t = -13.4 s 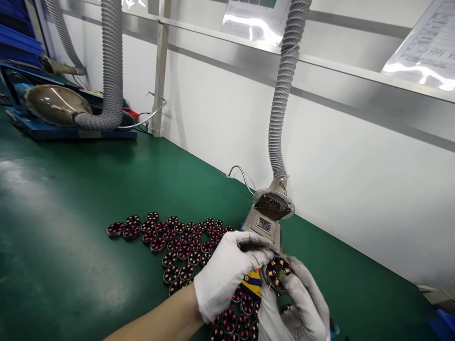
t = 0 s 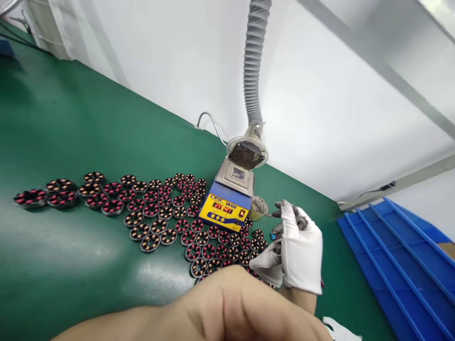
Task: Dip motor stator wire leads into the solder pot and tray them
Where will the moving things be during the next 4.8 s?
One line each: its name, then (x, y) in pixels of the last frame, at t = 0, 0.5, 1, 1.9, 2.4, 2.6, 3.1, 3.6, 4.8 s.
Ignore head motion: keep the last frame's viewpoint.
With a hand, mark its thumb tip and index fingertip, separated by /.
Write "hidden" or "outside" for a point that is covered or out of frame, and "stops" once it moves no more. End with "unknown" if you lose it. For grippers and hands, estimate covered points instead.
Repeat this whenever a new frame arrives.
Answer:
right hand: (288, 204)/(278, 209) (281, 203)/(272, 208) (350, 219)/(332, 210) (229, 215)/(237, 200) (73, 316)/(85, 302) outside (188, 250)/(191, 241) (221, 206)/(216, 204) (289, 212)/(282, 200)

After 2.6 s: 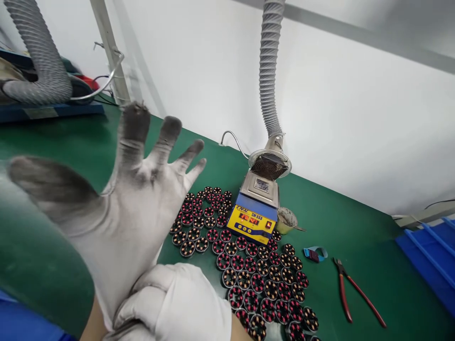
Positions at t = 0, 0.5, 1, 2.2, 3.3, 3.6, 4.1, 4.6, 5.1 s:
motor stator with red windings: hidden hidden hidden (279, 223) (274, 221) (268, 218) (284, 219) (275, 224) (273, 221)
left hand: (111, 133)/(155, 118) (195, 178)/(202, 163) (225, 194)/(241, 183) (269, 222)/(287, 219) (293, 234)/(297, 214) (265, 193)/(263, 195) (275, 221)/(274, 193) (264, 194)/(260, 199) (263, 210)/(263, 195)
right hand: (104, 339)/(116, 324) (218, 257)/(220, 249) (246, 214)/(241, 213) (313, 219)/(306, 208) (288, 211)/(275, 202) (280, 217)/(266, 203) (302, 216)/(282, 204) (290, 221)/(272, 211) (284, 218)/(268, 208)

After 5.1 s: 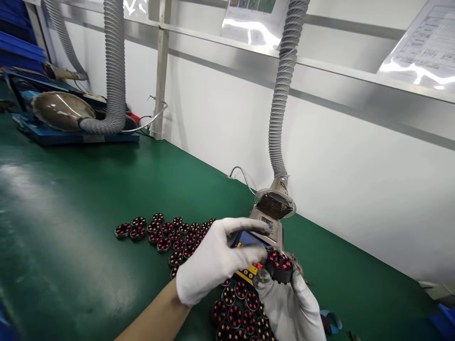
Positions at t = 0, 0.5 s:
left hand: (271, 252)/(272, 237) (278, 247)/(282, 234)
right hand: (290, 264)/(274, 251) (267, 266)/(291, 262)

